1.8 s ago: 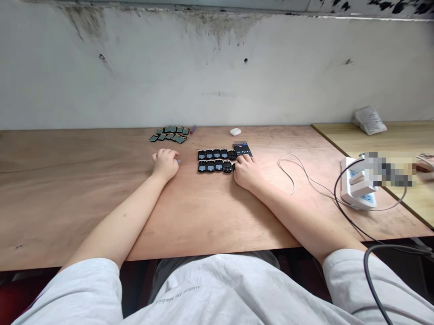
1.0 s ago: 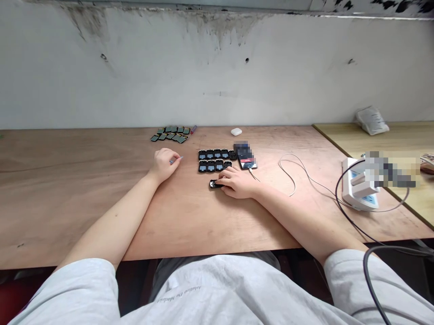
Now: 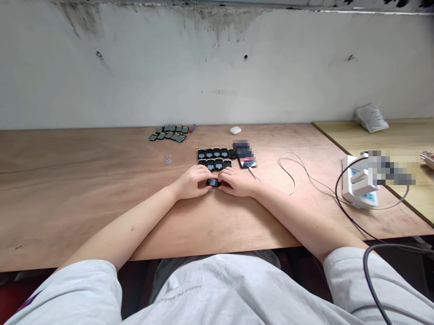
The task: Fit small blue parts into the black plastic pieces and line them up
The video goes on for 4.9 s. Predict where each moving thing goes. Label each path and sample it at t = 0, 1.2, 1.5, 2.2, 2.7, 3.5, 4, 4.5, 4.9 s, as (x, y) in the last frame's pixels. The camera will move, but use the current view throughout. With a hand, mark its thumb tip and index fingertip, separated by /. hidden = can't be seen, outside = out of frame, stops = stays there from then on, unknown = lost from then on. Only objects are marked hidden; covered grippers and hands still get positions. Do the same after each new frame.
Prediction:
black plastic piece: (213, 182) (214, 181) (214, 181) (209, 165) (191, 163) (199, 165) stops
black plastic piece: (202, 162) (202, 162) (202, 162) (202, 162) (202, 162) (208, 164) stops
black plastic piece: (210, 165) (210, 165) (210, 165) (210, 165) (210, 165) (216, 164) stops
black plastic piece: (218, 164) (218, 164) (218, 164) (218, 164) (218, 164) (224, 164) stops
small blue part: (213, 182) (213, 180) (214, 181) (209, 165) (190, 165) (199, 167) stops
left hand: (210, 186)/(217, 180) (211, 184)/(215, 184) (211, 183)/(216, 181) (202, 171)/(206, 169) (193, 167)/(190, 166) (201, 172)/(200, 167) (202, 173)/(201, 167) (202, 174)/(203, 165) (188, 162)/(187, 158)
right hand: (221, 187)/(220, 184) (220, 186)/(220, 184) (221, 185)/(220, 184) (224, 175)/(219, 169) (226, 170)/(227, 169) (227, 169)/(231, 169) (228, 169)/(232, 168) (228, 166)/(232, 165) (225, 166)/(228, 162)

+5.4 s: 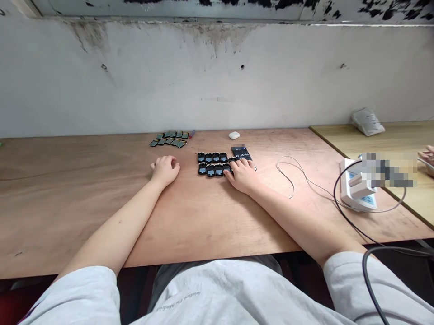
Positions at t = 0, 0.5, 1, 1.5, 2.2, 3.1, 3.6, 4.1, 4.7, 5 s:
black plastic piece: (232, 161) (227, 169) (222, 178) (217, 188) stops
small blue part: hidden hidden hidden hidden hidden hidden hidden (210, 177) (212, 182) (214, 186)
left hand: (177, 164)/(176, 162) (170, 164)/(168, 161) (172, 165)/(174, 163) (179, 165)/(181, 164) (188, 169)/(190, 169) (204, 184)/(210, 184) (206, 183)/(213, 179) (211, 178)/(209, 180) (215, 182)/(212, 183) (216, 184)/(214, 186)
right hand: (225, 170)/(230, 170) (226, 170)/(231, 171) (221, 179)/(225, 183) (217, 196)/(214, 188) (217, 186)/(218, 182) (222, 176)/(229, 180) (225, 186)/(217, 185) (221, 188)/(220, 190) stops

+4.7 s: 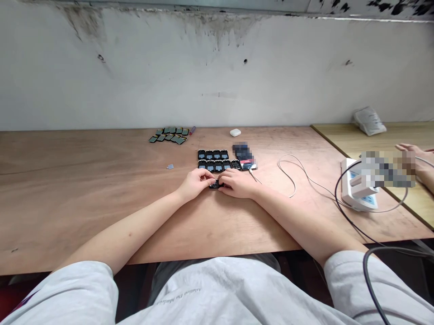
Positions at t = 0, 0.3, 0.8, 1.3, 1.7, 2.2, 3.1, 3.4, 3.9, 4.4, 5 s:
left hand: (215, 180)/(213, 180) (217, 181)/(215, 183) (213, 189)/(217, 185) (212, 189)/(216, 187) (212, 189)/(215, 188) (212, 188)/(216, 187) (212, 189)/(218, 189) (212, 188)/(219, 187) stops

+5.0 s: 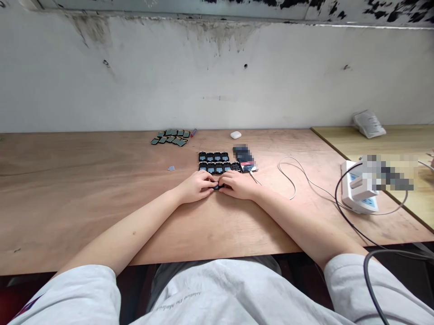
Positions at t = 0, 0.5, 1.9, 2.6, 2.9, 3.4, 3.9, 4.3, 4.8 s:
black plastic piece: (217, 187) (213, 174) (199, 157) stops
black plastic piece: (235, 167) (235, 167) (235, 167) (235, 167) (230, 172) (222, 180) (212, 189) stops
small blue part: (217, 187) (212, 175) hidden (202, 158) stops
small blue part: (172, 168) (172, 168) (172, 168) hidden hidden hidden (191, 168) (212, 186) (213, 187)
left hand: (213, 189)/(219, 186) (209, 180)/(214, 176) (199, 161)/(200, 158) (190, 163)/(191, 160) (174, 165)/(170, 164) (174, 166)/(171, 166) (189, 167)/(191, 168) (211, 183)/(209, 186) (209, 185)/(209, 186)
right hand: (220, 189)/(219, 188) (223, 183)/(218, 179) (221, 187)/(219, 188) (226, 172)/(230, 170) (226, 173)/(230, 170) (219, 193)/(222, 193) (219, 193)/(219, 189) stops

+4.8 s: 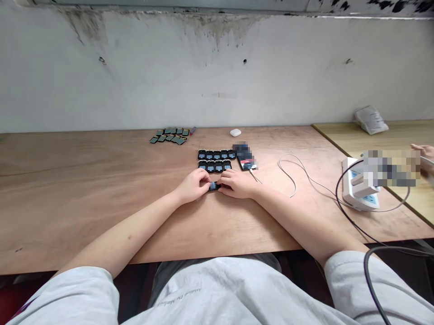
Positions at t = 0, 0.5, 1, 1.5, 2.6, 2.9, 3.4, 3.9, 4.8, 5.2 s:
black plastic piece: (202, 165) (202, 165) (202, 165) (202, 165) (202, 165) (205, 167) (209, 167) stops
black plastic piece: (214, 186) (213, 186) (213, 185) (214, 185) (189, 166) (196, 166) (200, 167) stops
black plastic piece: (210, 166) (210, 166) (210, 166) (210, 166) (210, 166) (213, 167) (217, 167) stops
black plastic piece: (218, 166) (218, 166) (218, 166) (218, 166) (218, 166) (221, 166) (225, 165) stops
small blue part: (202, 167) (202, 167) (202, 167) (202, 167) (202, 167) (204, 168) (209, 169) stops
small blue part: (212, 185) (213, 186) (213, 185) (213, 185) (189, 167) (196, 168) (201, 169) stops
left hand: (209, 183)/(209, 184) (209, 192)/(215, 188) (210, 190)/(213, 187) (210, 189)/(215, 187) (191, 168)/(188, 169) (196, 171)/(196, 169) (199, 175)/(201, 169) (200, 176)/(202, 169) (209, 173)/(203, 155) (208, 172)/(202, 154)
right hand: (220, 189)/(219, 186) (220, 189)/(218, 186) (221, 188)/(219, 185) (220, 188)/(218, 185) (222, 186)/(218, 184) (221, 186)/(218, 185) (221, 186)/(218, 184) (221, 187)/(218, 185) (254, 157)/(250, 158) (254, 156)/(250, 159)

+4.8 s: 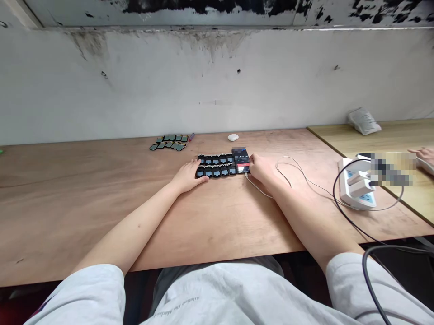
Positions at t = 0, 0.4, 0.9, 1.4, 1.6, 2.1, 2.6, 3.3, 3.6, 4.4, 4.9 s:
black plastic piece: (230, 159) (230, 159) (230, 159) (230, 159) (230, 159) (230, 159) (229, 158) (230, 164) (231, 171) (234, 189) (223, 189)
left hand: (208, 177)/(202, 160) (207, 177)/(201, 159) (205, 176)/(198, 165) (205, 176)/(198, 165) (205, 176)/(199, 166) (205, 176)/(200, 166) (202, 170)/(199, 166) (200, 171)/(199, 166) (200, 171)/(199, 166) (201, 171)/(199, 166) (211, 186)/(214, 178)
right hand: (252, 160)/(248, 161) (251, 160)/(248, 162) (252, 158)/(247, 158) (251, 159)/(247, 157) (238, 165)/(236, 165) (227, 175)/(229, 174) (220, 175)/(225, 161) (223, 178)/(228, 170) (223, 175)/(230, 174) (225, 174)/(231, 175) (221, 188)/(224, 189)

